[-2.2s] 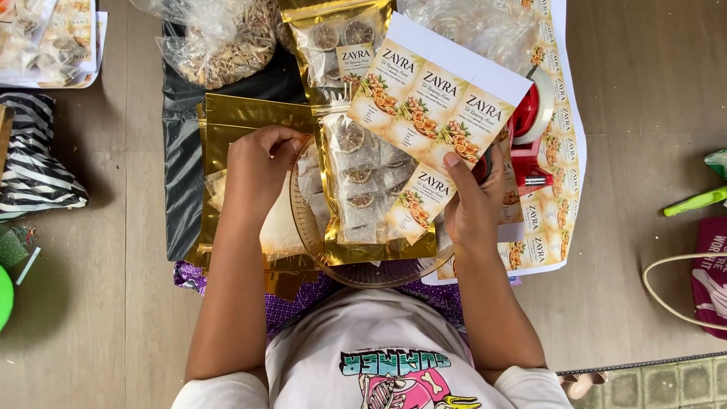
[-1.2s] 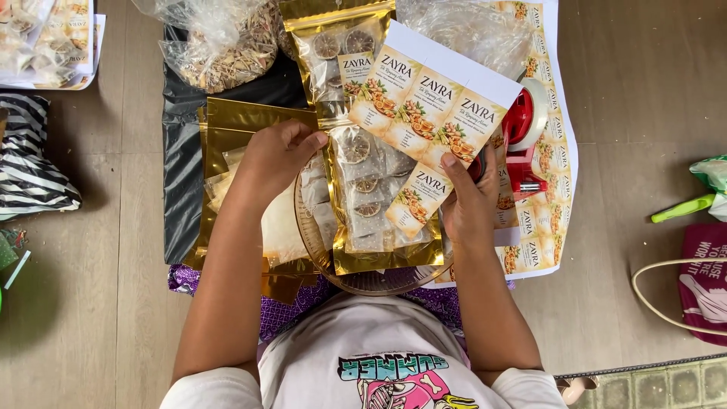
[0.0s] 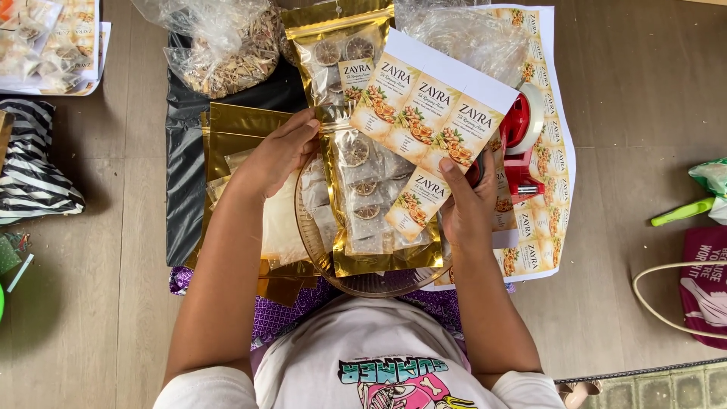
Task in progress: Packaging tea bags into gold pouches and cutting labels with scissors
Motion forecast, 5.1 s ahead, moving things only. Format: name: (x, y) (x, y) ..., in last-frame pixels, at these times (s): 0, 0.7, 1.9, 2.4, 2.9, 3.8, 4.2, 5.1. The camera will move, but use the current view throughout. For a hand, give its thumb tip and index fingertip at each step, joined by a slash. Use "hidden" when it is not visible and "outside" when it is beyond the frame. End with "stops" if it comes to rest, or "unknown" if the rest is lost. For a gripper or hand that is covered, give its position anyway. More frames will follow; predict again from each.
ZAYRA label sheet: (432, 119) (427, 110) (460, 107) (388, 180) (407, 166) (389, 145) (389, 209) (401, 127)
black and red scissors: (474, 169) (473, 163) (462, 174) (436, 133) (494, 125) (418, 227) (455, 261) (443, 166)
left hand: (307, 127)/(318, 114) (284, 127)/(295, 105) (384, 183)/(373, 139) (377, 195)/(372, 175) (360, 197)/(367, 196) (343, 164)/(343, 156) (350, 169)/(353, 188) (357, 172)/(365, 190)
right hand: (441, 162)/(474, 134) (440, 161)/(468, 131) (426, 159)/(456, 135) (422, 149)/(468, 130) (431, 135)/(525, 112) (421, 256)/(421, 220) (447, 267)/(424, 252) (471, 180)/(419, 171)

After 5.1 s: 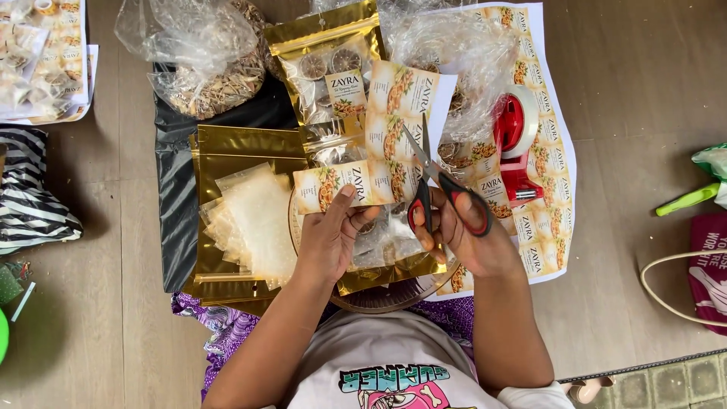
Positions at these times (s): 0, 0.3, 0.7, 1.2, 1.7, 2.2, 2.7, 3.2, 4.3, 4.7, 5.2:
ZAYRA label sheet: (392, 142) (411, 181) (397, 227) (403, 177) (373, 217) (396, 167) (375, 116) (363, 239) (390, 196) (431, 199) (417, 194)
black and red scissors: (437, 182) (407, 255) (411, 299) (461, 160) (419, 203) (452, 178) (391, 249) hidden (461, 189) (515, 110) (394, 97)
left hand: (348, 191)/(358, 209) (335, 181)/(350, 207) (356, 211)/(339, 198) (358, 214)/(360, 235) (347, 227)/(340, 259) (352, 199)/(353, 192) (340, 201)/(342, 191) (333, 217)/(323, 202) (333, 203)/(330, 194) (264, 220)/(330, 179) (373, 203)/(342, 159)
right hand: (467, 198)/(413, 186) (391, 273)/(396, 208) (399, 291)/(400, 246) (492, 183)/(441, 146) (456, 192)/(434, 236) (465, 204)/(434, 157) (383, 278)/(384, 226) (406, 282)/(409, 255) (428, 201)/(482, 144) (459, 158)/(509, 77) (416, 130)/(406, 46)

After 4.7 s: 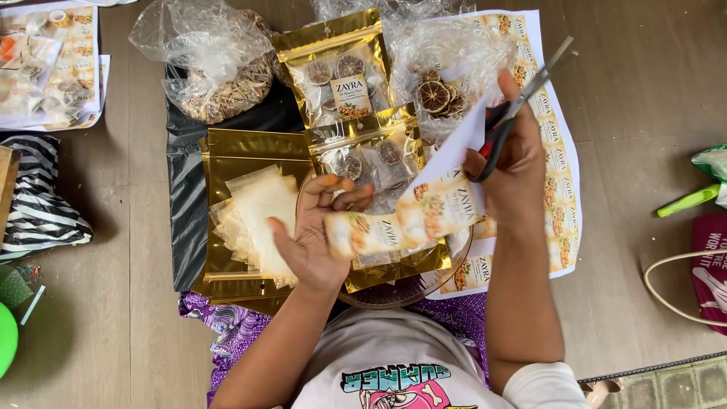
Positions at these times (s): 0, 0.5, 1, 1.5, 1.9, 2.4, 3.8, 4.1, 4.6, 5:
ZAYRA label sheet: (432, 199) (418, 194) (380, 144) (387, 141) (385, 139) (400, 149) stops
black and red scissors: (511, 111) (394, 100) (409, 255) (395, 232) (391, 232) (395, 230) (393, 224) stops
left hand: (270, 219)/(334, 180) (375, 203)/(345, 161) (356, 197)/(326, 154) (359, 198)/(329, 151) (360, 198)/(329, 153) (367, 203)/(343, 160) (371, 198)/(305, 147) (370, 198)/(306, 145) stops
right hand: (457, 158)/(505, 80) (416, 131)/(404, 52) (410, 295)/(397, 244) (390, 257)/(384, 214) (390, 259)/(380, 215) (396, 257)/(386, 216) (390, 247)/(387, 218) stops

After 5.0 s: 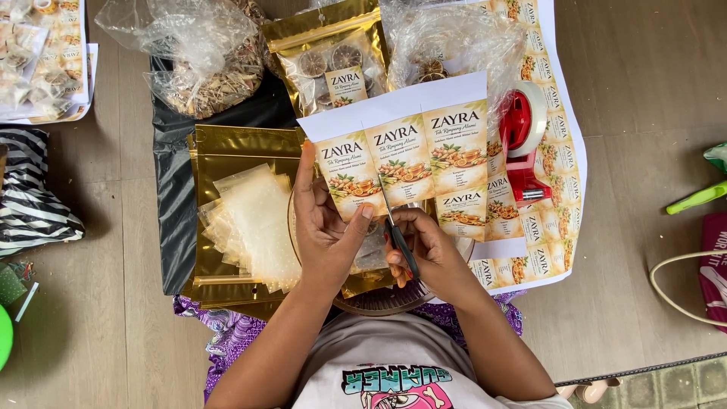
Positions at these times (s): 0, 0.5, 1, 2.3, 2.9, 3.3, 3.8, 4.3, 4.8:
ZAYRA label sheet: (407, 155) (409, 158) (426, 167) (427, 166) (434, 171) (435, 171) (438, 179) (435, 179) (438, 185)
black and red scissors: (394, 227) (395, 227) (405, 221) (407, 218) stops
left hand: (372, 206)/(304, 146) (373, 205)/(309, 143) (384, 214)/(331, 149) (387, 216)/(332, 149) (389, 219)/(335, 152) (389, 218)/(336, 151) (391, 221)/(340, 155) (378, 209)/(356, 161) (384, 214)/(360, 165)
right hand: (390, 253)/(388, 222) (394, 252)/(391, 223) (404, 249)/(404, 215) (404, 245)/(406, 203) (405, 246)/(407, 206) (406, 245)/(406, 208) (408, 243)/(408, 209) (406, 243)/(406, 209) (407, 248)/(411, 214)

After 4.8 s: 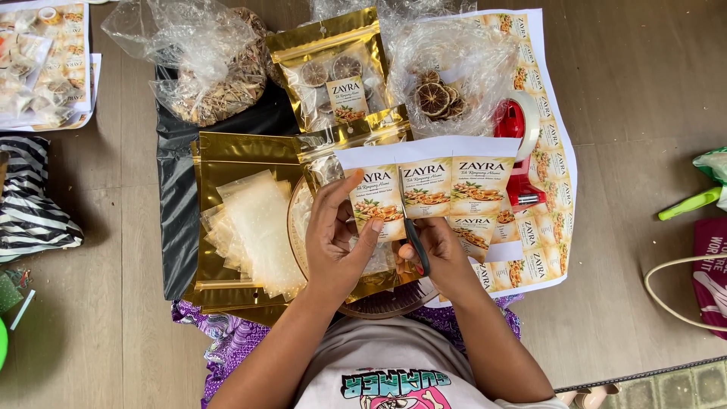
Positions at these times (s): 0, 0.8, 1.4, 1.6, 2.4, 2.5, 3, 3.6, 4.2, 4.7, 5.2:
ZAYRA label sheet: (435, 189) (442, 186) (438, 175) (438, 176) (448, 175) (449, 177) (447, 177) (448, 178) (450, 183) stops
black and red scissors: (409, 223) (409, 212) (409, 193) (410, 193) (413, 197) (413, 197) (412, 195) (414, 196) (416, 194) (419, 192) (420, 189)
left hand: (384, 216)/(360, 169) (386, 211)/(365, 163) (387, 193)/(368, 142) (386, 196)/(365, 147) (394, 205)/(371, 154) (392, 206)/(372, 155) (391, 205)/(369, 156) (390, 206)/(371, 158) (390, 206)/(375, 159) (394, 207)/(377, 159) (394, 207)/(381, 160)
right hand: (406, 253)/(409, 219) (407, 240)/(409, 213) (407, 220)/(411, 192) (406, 221)/(411, 194) (403, 227)/(415, 200) (403, 227)/(415, 199) (407, 225)/(416, 203) (410, 223)/(415, 206) (413, 221)/(414, 216) (413, 217)/(419, 221) (414, 214)/(418, 226)

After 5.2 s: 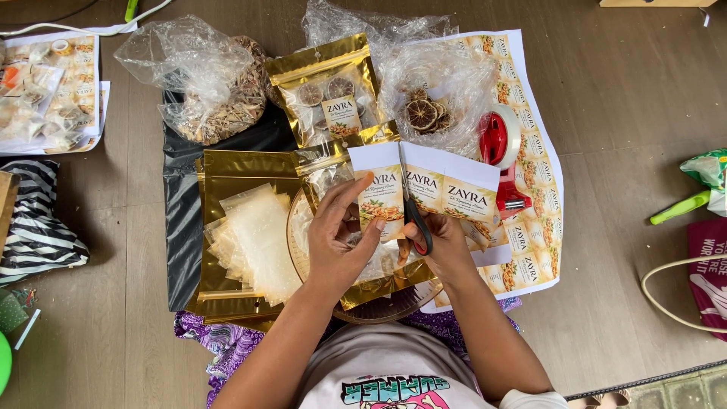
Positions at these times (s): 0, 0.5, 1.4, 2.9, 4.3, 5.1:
ZAYRA label sheet: (435, 195) (465, 181) (458, 143) (488, 181) (477, 192) (477, 192)
black and red scissors: (410, 202) (419, 190) (417, 193) (370, 202) (370, 204) (452, 173)
single ZAYRA label: hidden (374, 191) (360, 182) (370, 187) (369, 184) (371, 206)
left hand: (382, 218)/(368, 175) (377, 217)/(362, 175) (366, 203)/(344, 165) (365, 199)/(367, 186) (366, 201)/(368, 184) (367, 216)/(351, 168)
right hand: (405, 226)/(410, 237) (415, 213)/(415, 228) (412, 215)/(420, 186) (507, 207)/(505, 189) (425, 216)/(416, 194) (398, 186)/(427, 157)

